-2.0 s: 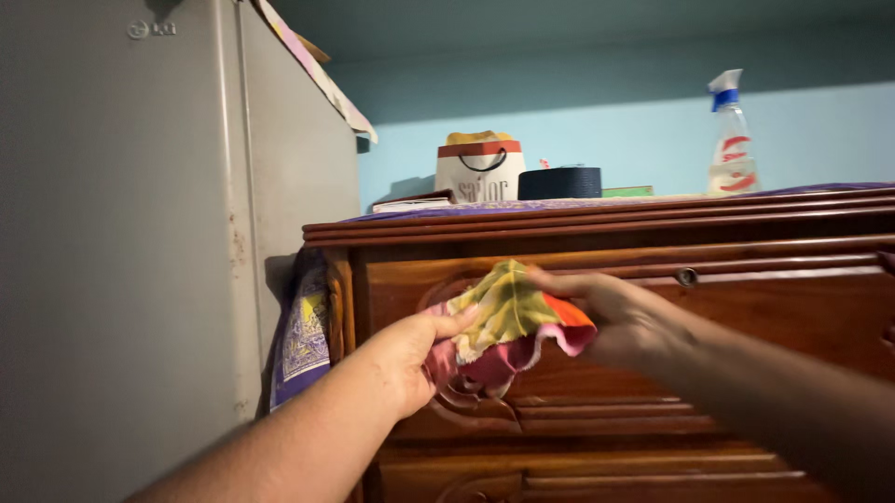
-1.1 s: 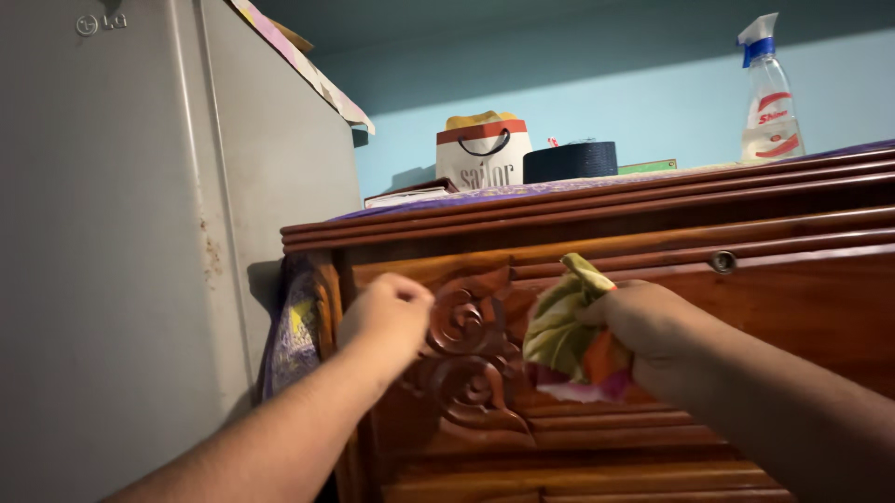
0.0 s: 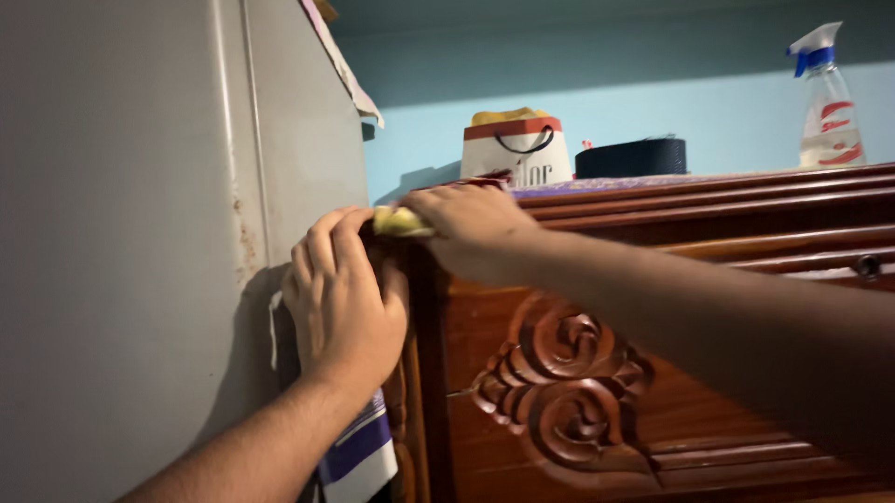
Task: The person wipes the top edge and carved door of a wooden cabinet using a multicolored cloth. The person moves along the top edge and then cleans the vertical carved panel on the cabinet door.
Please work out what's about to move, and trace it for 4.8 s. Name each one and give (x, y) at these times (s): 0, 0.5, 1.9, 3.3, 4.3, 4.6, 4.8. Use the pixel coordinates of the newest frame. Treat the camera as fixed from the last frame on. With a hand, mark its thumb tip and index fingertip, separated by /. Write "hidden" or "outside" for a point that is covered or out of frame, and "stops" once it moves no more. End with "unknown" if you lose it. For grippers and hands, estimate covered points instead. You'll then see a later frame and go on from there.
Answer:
multicolored cleaning cloth: (403, 219) (437, 242) (360, 245) (457, 230) (530, 221) (648, 202) (529, 218)
left hand: (392, 270)/(363, 214) (307, 301)/(308, 264) (359, 323)/(368, 280) (394, 225)/(370, 194) (490, 217)/(467, 190) (494, 211)/(465, 183) (497, 212)/(468, 187)
right hand: (430, 238)/(410, 202) (439, 198)/(435, 187) (368, 216)/(345, 203) (464, 199)/(458, 204) (538, 190)/(517, 187) (645, 190)/(629, 169) (555, 217)/(547, 200)

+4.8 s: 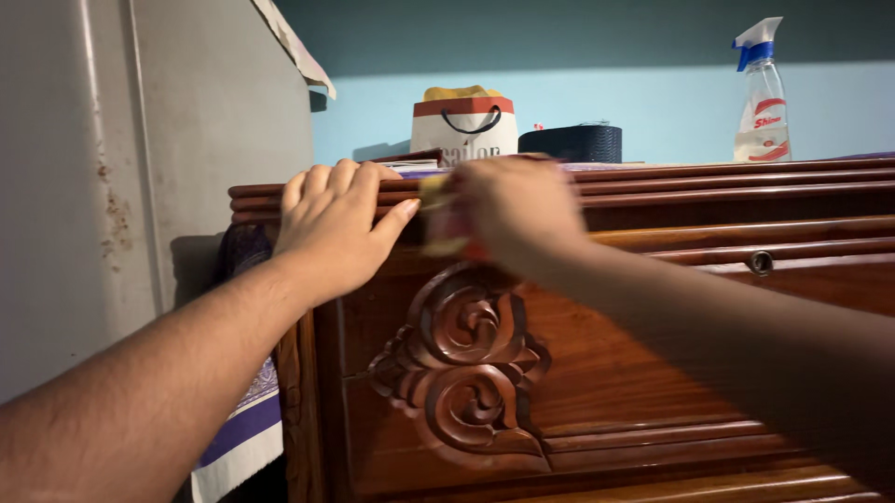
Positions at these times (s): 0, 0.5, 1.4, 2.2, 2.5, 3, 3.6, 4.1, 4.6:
multicolored cleaning cloth: (450, 215) (695, 199) (786, 207) (657, 212) (731, 205) (770, 205) (783, 200) (860, 196) (858, 196)
left hand: (410, 208)/(385, 178) (414, 205)/(384, 181) (514, 239)/(479, 174) (509, 228)/(478, 173) (509, 227)/(479, 168) (527, 165)/(487, 182) (690, 206)/(652, 166) (685, 207)/(640, 173) (680, 207)/(637, 171)
right hand: (476, 215)/(470, 197) (703, 171)/(705, 172) (793, 173)/(764, 161) (668, 191)/(640, 180) (738, 178)/(714, 179) (785, 173)/(748, 170) (792, 165)/(756, 164) (877, 165)/(839, 178) (890, 165)/(852, 186)

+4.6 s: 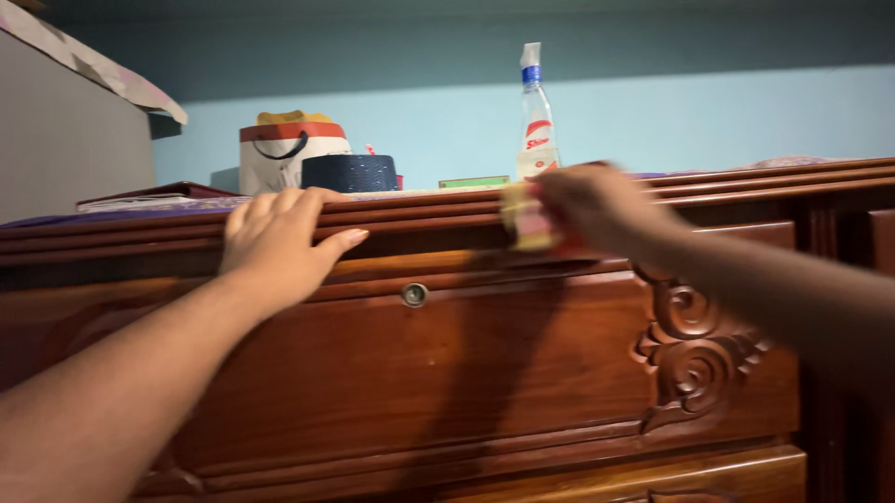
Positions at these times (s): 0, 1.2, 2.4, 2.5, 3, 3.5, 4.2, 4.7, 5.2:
multicolored cleaning cloth: (537, 219) (616, 203) (589, 220) (633, 211) (753, 188) (764, 188) (769, 186) outside (797, 188)
left hand: (361, 235)/(334, 199) (383, 227)/(337, 206) (492, 222)/(455, 190) (494, 222)/(456, 192) (552, 216)/(491, 190) (670, 217)/(613, 179) (748, 202)/(722, 168) (747, 200)/(711, 167) (735, 202)/(710, 168)
right hand: (548, 192)/(538, 209) (629, 226)/(629, 193) (593, 191)/(573, 176) (641, 185)/(620, 181) (738, 167)/(708, 162) (749, 162)/(720, 158) (785, 162)/(761, 152) outside (804, 165)/(778, 152)

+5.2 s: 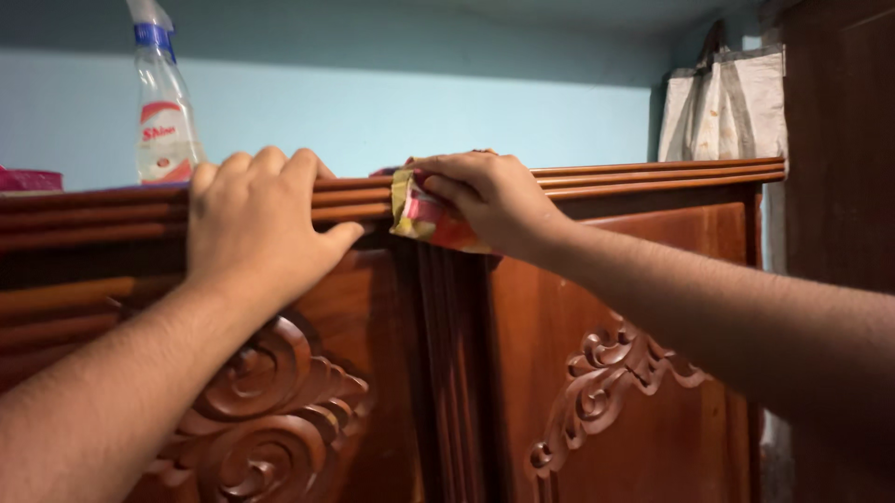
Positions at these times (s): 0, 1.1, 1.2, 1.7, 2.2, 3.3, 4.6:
multicolored cleaning cloth: (427, 212) (585, 181) (637, 175) (719, 153) (744, 158) (764, 167) (692, 173)
left hand: (352, 231)/(309, 184) (579, 217)/(529, 168) (580, 212)/(531, 169) (579, 207)/(519, 167) (567, 181)/(514, 170) (568, 192)/(521, 171) (472, 230)/(464, 157)
right hand: (422, 183)/(407, 164) (603, 159)/(585, 162) (653, 152)/(633, 157) (729, 146)/(719, 139) (759, 139)/(743, 140) (775, 167)/(774, 158) (717, 167)/(733, 160)

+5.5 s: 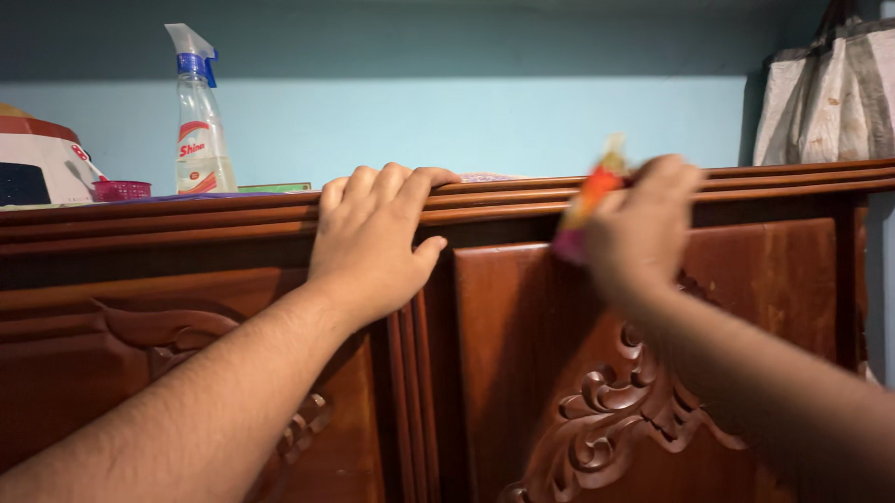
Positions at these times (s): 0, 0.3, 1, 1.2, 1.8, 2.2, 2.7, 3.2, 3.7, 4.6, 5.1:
multicolored cleaning cloth: (592, 200) (488, 230) (461, 222) (513, 243) (569, 265) (477, 265) (574, 250) (597, 211) (558, 218) (726, 165) (600, 180)
left hand: (439, 242)/(448, 179) (435, 249)/(443, 174) (397, 200)/(386, 188) (399, 201)/(386, 189) (452, 206)/(438, 186) (456, 197)/(431, 184) (457, 197)/(435, 180) (456, 198)/(434, 182) (456, 198)/(434, 183) (456, 191)/(429, 187) (452, 195)/(425, 187)
right hand: (620, 198)/(646, 185) (517, 209)/(531, 191) (492, 196)/(488, 184) (522, 233)/(524, 221) (582, 264)/(560, 231) (493, 268)/(484, 235) (601, 220)/(582, 205) (620, 186)/(627, 168) (569, 193)/(573, 178) (713, 128)/(714, 171) (607, 159)/(603, 185)

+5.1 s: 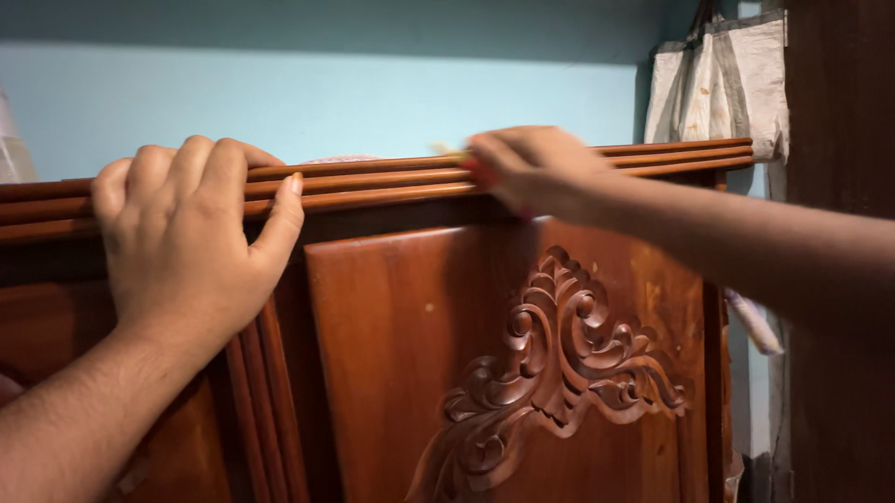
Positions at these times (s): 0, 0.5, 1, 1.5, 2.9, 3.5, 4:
multicolored cleaning cloth: (477, 168) (483, 159) (664, 136) (681, 140) (718, 124) (704, 158) (686, 164)
left hand: (285, 188)/(253, 178) (287, 170)/(242, 177) (257, 159)/(235, 187) (257, 153)/(234, 177) (274, 138)/(260, 168) (267, 151)/(249, 177) (262, 154)/(246, 176)
right hand: (478, 145)/(483, 174) (496, 136)/(501, 179) (678, 119)/(677, 163) (698, 127)/(694, 158) (739, 119)/(737, 136) (720, 144)/(719, 155) (696, 157)/(696, 164)

